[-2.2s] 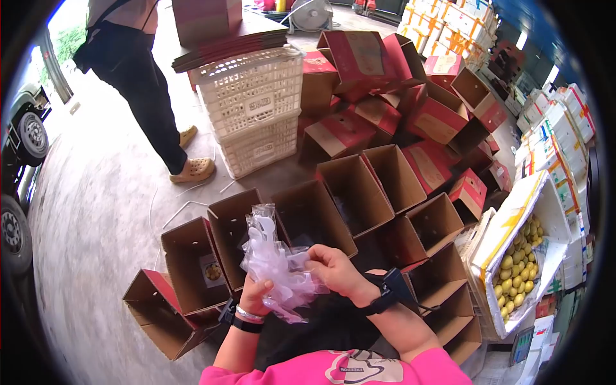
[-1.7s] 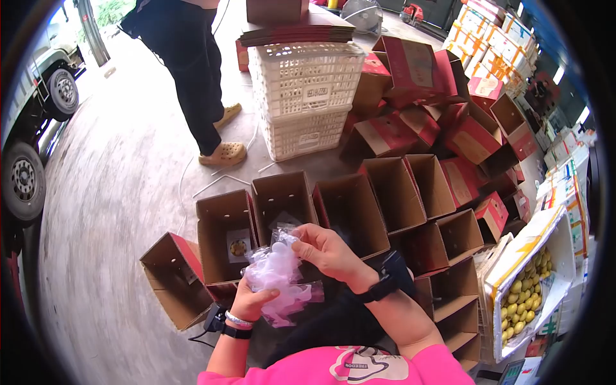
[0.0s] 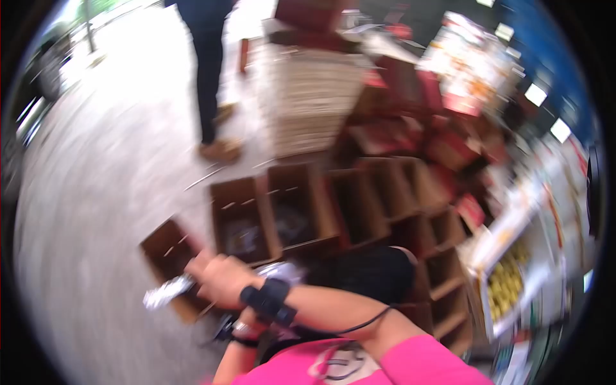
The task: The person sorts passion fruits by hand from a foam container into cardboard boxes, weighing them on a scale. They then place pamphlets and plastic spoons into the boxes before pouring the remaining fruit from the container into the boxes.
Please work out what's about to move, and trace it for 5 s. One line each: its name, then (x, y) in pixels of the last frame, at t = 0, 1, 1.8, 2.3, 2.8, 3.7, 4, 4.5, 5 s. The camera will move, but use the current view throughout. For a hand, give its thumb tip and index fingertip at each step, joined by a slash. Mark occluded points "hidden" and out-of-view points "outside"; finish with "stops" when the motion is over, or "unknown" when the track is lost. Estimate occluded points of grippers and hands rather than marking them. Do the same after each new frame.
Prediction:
bundle of wrapped plastic spoons: (277, 276) (486, 312) (514, 381) (504, 384) outside stops
red and brown cardboard box: hidden (500, 332) (472, 319) (456, 312) (449, 316) (456, 319) (484, 329) hidden hidden
left hand: (280, 306)/(278, 288) (499, 324)/(503, 310) (507, 351)/(503, 347) (452, 314)/(459, 291) (439, 307)/(435, 301) (452, 318)/(442, 311) (510, 266)/(512, 257) (526, 201)/(527, 197) (516, 216)/(517, 211)
right hand: (205, 286)/(197, 267) (497, 326)/(499, 316) (517, 383)/(518, 377) (505, 349)/(503, 347) (445, 333)/(445, 334) (435, 347)/(437, 345) (497, 334)/(494, 335) (547, 295)/(545, 300) (539, 283)/(541, 283)

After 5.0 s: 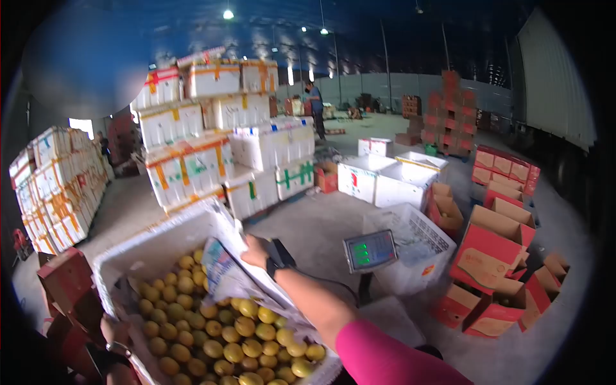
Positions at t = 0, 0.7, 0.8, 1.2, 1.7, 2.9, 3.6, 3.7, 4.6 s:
white foam container of passion fruit: (214, 303) (188, 350) (184, 359) (216, 358) (223, 328) (230, 350) stops
right hand: (241, 251)/(243, 240) (331, 314)/(345, 292) (354, 321)/(369, 298) (343, 296)/(353, 270) (290, 276)/(294, 264) (389, 313)/(391, 300) (364, 326)/(365, 323) (369, 355)/(373, 353) outside/(255, 367)

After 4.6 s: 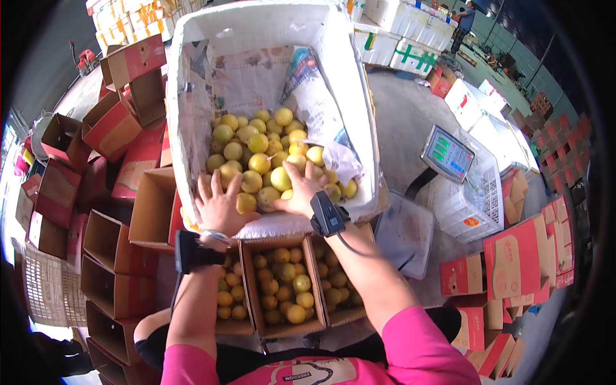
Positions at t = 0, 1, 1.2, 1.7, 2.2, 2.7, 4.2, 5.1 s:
red and brown cardboard box: (342, 277) (342, 277) (342, 277) (342, 277) (343, 274) (365, 305) (417, 237) (417, 237)
handful of yellow passion fruits: (300, 168) (330, 209) hidden hidden hidden hidden hidden hidden
handful of yellow passion fruits: hidden (244, 196) (261, 208) hidden hidden hidden hidden hidden
yellow passion fruit: hidden hidden hidden (272, 199) (279, 211) (281, 251) (360, 286) (343, 288)
left hand: (249, 215)/(233, 174) (254, 209)/(239, 188) (274, 227)/(260, 204) (278, 212)/(269, 185) (282, 220)/(274, 199) (277, 249)/(275, 237) (353, 278)/(360, 276) (337, 277)/(340, 276)
right hand: (280, 207)/(289, 166) (327, 226)/(329, 190) (350, 228)/(356, 198) (317, 197)/(320, 184) (371, 266)/(375, 260) (411, 301)/(407, 295) (491, 303)/(498, 293) (452, 305)/(454, 300)

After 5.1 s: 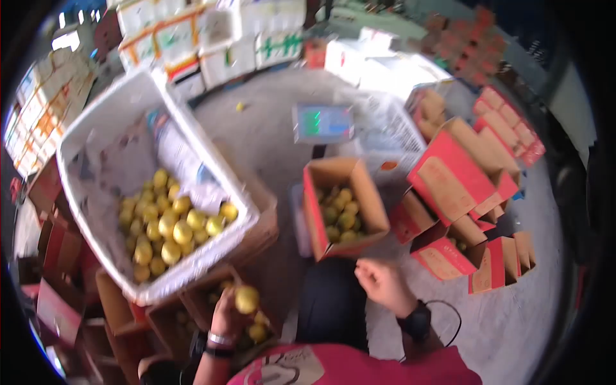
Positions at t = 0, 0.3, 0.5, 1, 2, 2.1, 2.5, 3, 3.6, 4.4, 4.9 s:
red and brown cardboard box: (120, 303) (120, 303) (120, 303) (120, 303) (119, 305) (124, 313) (153, 356) (148, 356) (142, 343) stops
yellow passion fruit: (246, 299) (272, 323) (245, 318) (244, 323) (113, 309) (113, 309) hidden hidden hidden hidden hidden
three yellow passion fruits: hidden hidden hidden hidden (221, 260) (173, 283) (142, 349) hidden hidden hidden hidden
pair of yellow passion fruits: hidden hidden hidden hidden hidden hidden hidden hidden hidden (245, 336) (282, 341)
left hand: (231, 294)/(242, 291) (253, 308)/(268, 301) (225, 305)/(248, 304) (229, 306)/(244, 306) (141, 332)/(137, 326) (149, 340)/(149, 336) (188, 381)/(190, 378) (172, 369)/(167, 361) (201, 339)/(197, 331) (229, 322)/(248, 318) (271, 349)/(285, 308)
right hand: (358, 273)/(359, 267) (278, 335)/(265, 298) (341, 242)/(343, 228) (322, 207)/(325, 199) (188, 277)/(178, 251) (131, 297)/(127, 282) (112, 339)/(122, 335) (360, 193)/(361, 185) (333, 233)/(327, 221) (334, 238)/(337, 230) (342, 247)/(339, 221)

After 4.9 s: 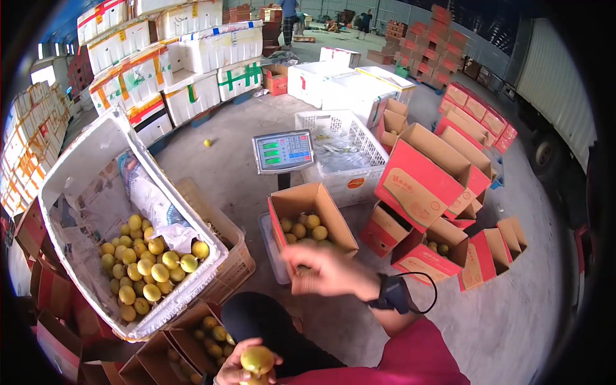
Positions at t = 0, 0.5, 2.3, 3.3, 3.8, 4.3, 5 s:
red and brown cardboard box: (310, 226) (313, 252) hidden hidden hidden hidden hidden
pair of yellow passion fruits: (256, 367) (232, 364) outside outside hidden hidden outside
pale yellow passion fruit: hidden hidden (238, 333) (196, 377) hidden hidden hidden
left hand: (245, 374)/(255, 336) (225, 375)/(234, 351) outside outside unknown
right hand: (298, 275)/(294, 250) (356, 273)/(357, 273) (229, 350)/(232, 347) (204, 379)/(188, 366) unknown

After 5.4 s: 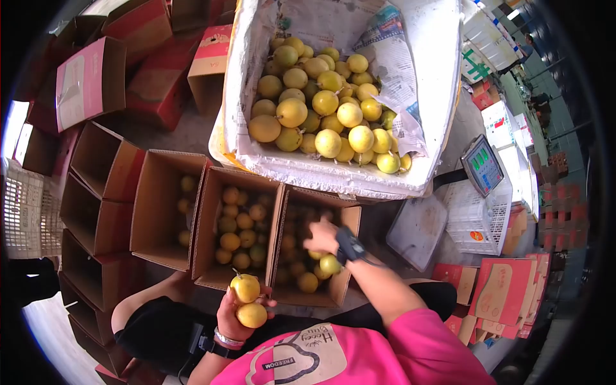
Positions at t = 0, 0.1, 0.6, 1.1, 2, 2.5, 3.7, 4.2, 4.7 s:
pair of yellow passion fruits: (248, 301) (251, 302) (254, 299) (264, 307) (261, 306) (260, 330) (296, 316) (314, 315) (335, 314)
two greenish passion fruits: hidden hidden hidden hidden (315, 234) hidden (354, 315) hidden hidden
left hand: (223, 286)/(255, 278) (229, 288)/(257, 280) (237, 287)/(261, 278) (246, 295)/(272, 288) (242, 292)/(273, 285) (251, 324)/(277, 314) (279, 311)/(303, 315) unknown
right hand: (307, 244)/(312, 231) (306, 246)/(311, 240) (301, 215)/(301, 211) (298, 220)/(308, 204) (325, 234)/(314, 223) (239, 240)/(241, 239) (364, 302)/(346, 287) unknown

